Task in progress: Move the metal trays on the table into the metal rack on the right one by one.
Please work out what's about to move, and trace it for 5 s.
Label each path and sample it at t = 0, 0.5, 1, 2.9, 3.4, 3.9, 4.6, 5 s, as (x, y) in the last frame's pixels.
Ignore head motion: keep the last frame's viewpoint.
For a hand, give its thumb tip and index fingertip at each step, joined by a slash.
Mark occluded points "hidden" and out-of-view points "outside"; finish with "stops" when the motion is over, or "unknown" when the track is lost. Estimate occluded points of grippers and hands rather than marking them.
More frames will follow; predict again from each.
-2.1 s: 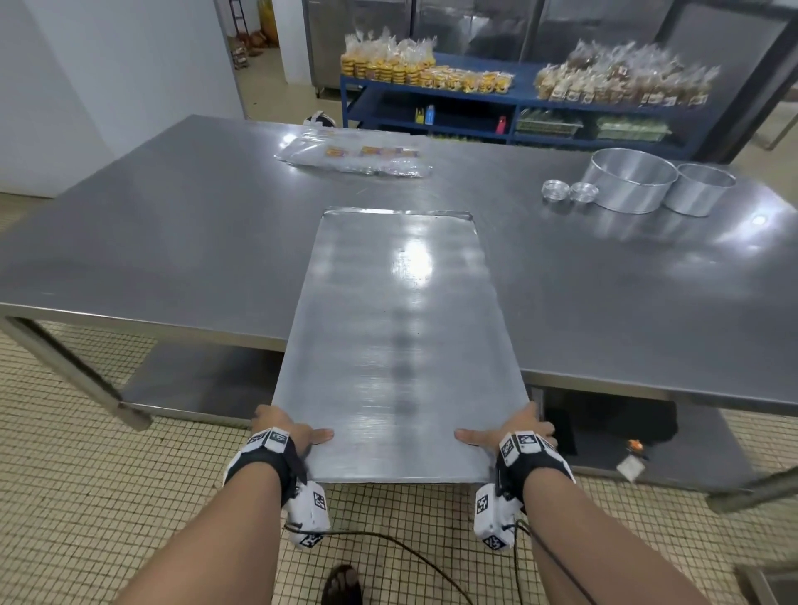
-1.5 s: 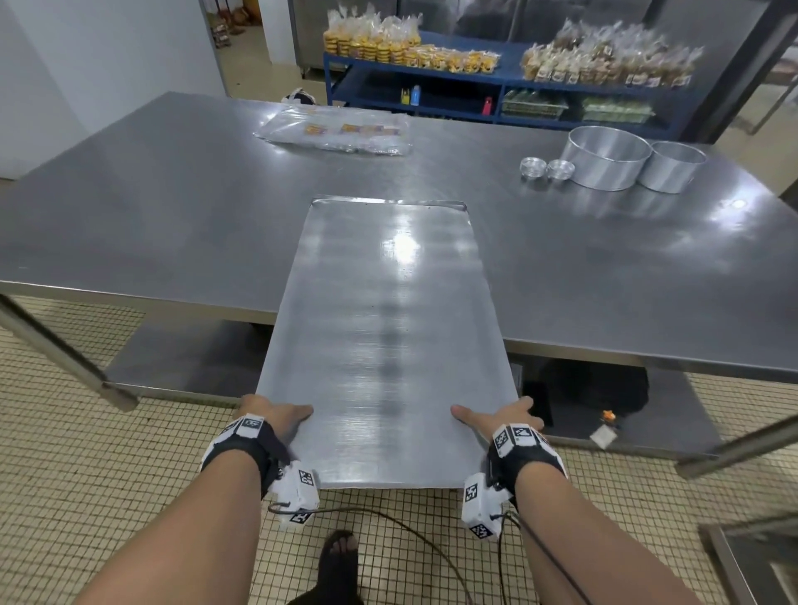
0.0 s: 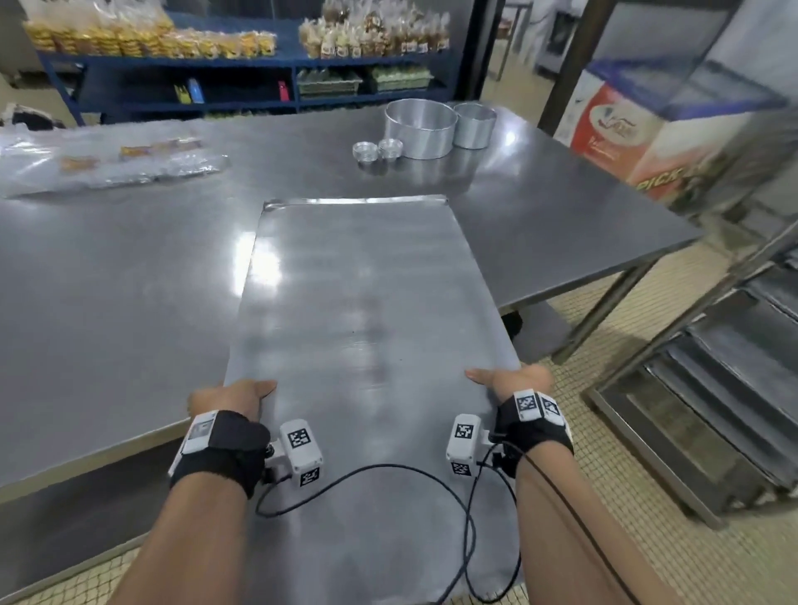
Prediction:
large flat metal baking tray: (369, 362) (572, 349) outside outside outside outside outside outside
left hand: (278, 384)/(251, 399) (477, 317)/(440, 315) (701, 300)/(669, 289) outside outside outside outside outside
right hand: (468, 378)/(496, 375) (699, 403)/(741, 434) outside outside outside outside outside outside

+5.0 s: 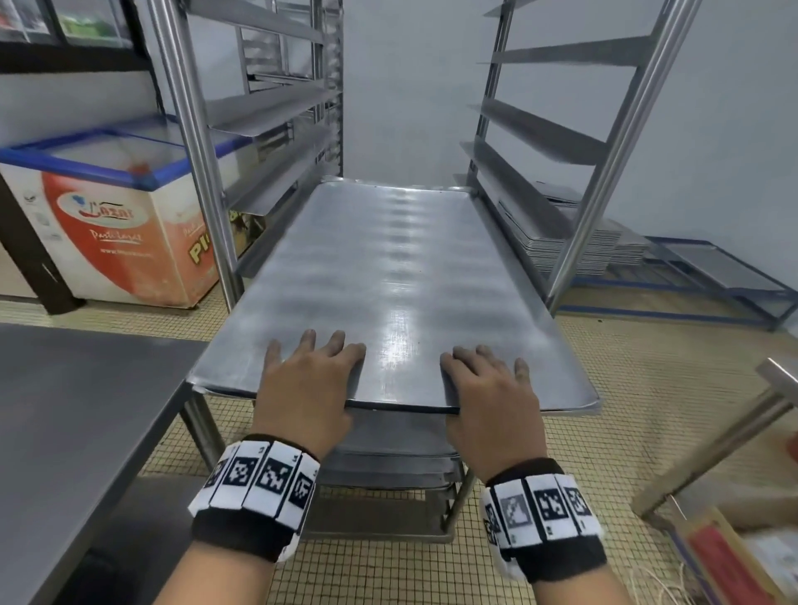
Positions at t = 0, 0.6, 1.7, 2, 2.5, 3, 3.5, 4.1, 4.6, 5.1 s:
large flat metal baking tray: (398, 274) (403, 229) (407, 207) (407, 207) (403, 201) (398, 198) (397, 183) (411, 164) (421, 153) (429, 144)
tall steel rolling tray rack: (399, 237) (399, 237) (399, 237) (399, 237) (399, 237) (398, 209) (397, 192) (411, 174) (420, 163) (428, 154)
left hand: (345, 401)/(366, 337) (358, 319)/(375, 277) (360, 277)/(375, 244) (386, 274)/(372, 250) (216, 174)/(168, 166) (216, 156)/(199, 158) (236, 142)/(219, 149) (285, 130)/(270, 135) (311, 125)/(298, 127) (335, 121)/(323, 122)
right hand: (458, 433)/(448, 378) (447, 337)/(439, 304) (436, 285)/(428, 267) (414, 275)/(425, 262) (552, 213)/(605, 201) (584, 195)/(598, 202) (562, 184)/(577, 190) (547, 164)/(556, 169) (541, 153)/(550, 157) (539, 145)/(547, 149)

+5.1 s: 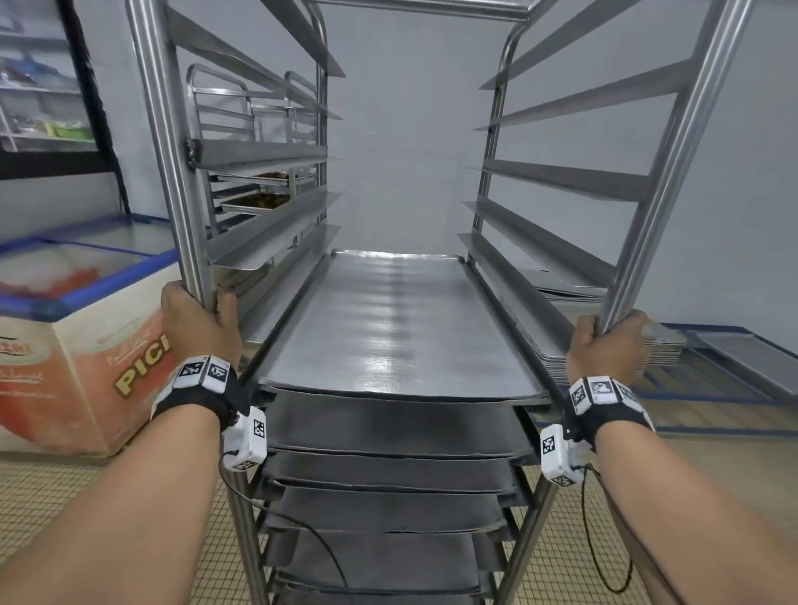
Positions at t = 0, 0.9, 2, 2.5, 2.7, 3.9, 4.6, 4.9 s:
large flat metal baking tray: (399, 317) (422, 264) (421, 232) (420, 223) (417, 218) (383, 204) (360, 198) (356, 196)
tall steel rolling tray rack: (401, 314) (419, 266) (419, 234) (417, 226) (415, 221) (386, 206) (367, 201) (363, 199)
left hand: (216, 291)/(197, 292) (300, 242)/(285, 244) (337, 217)/(326, 217) (342, 214)/(333, 214) (344, 210)/(337, 210) (328, 194)/(323, 196) (310, 188)/(304, 188) (307, 186)/(302, 186)
right hand: (602, 317)/(616, 322) (545, 261)/(554, 263) (511, 231)/(518, 233) (499, 226)/(506, 226) (493, 220)/(499, 221) (448, 202)/(453, 204) (420, 197)/(426, 199) (412, 194)/(417, 196)

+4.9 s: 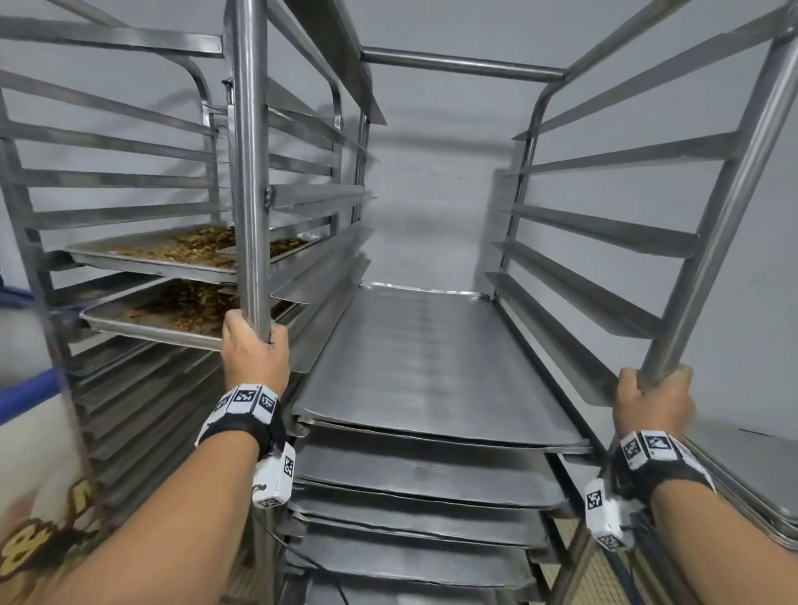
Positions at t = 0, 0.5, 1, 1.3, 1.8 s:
large flat metal baking tray: (430, 355) (412, 322) (407, 309) stops
tall steel rolling tray rack: (443, 346) (421, 314) (413, 301) stops
left hand: (270, 322)/(252, 322) (280, 293)/(264, 292) (287, 288)/(270, 287) stops
right hand: (633, 369)/(654, 380) (577, 337)/(592, 342) (564, 326)/(578, 332) (565, 326)/(579, 331) (557, 331)/(573, 336)

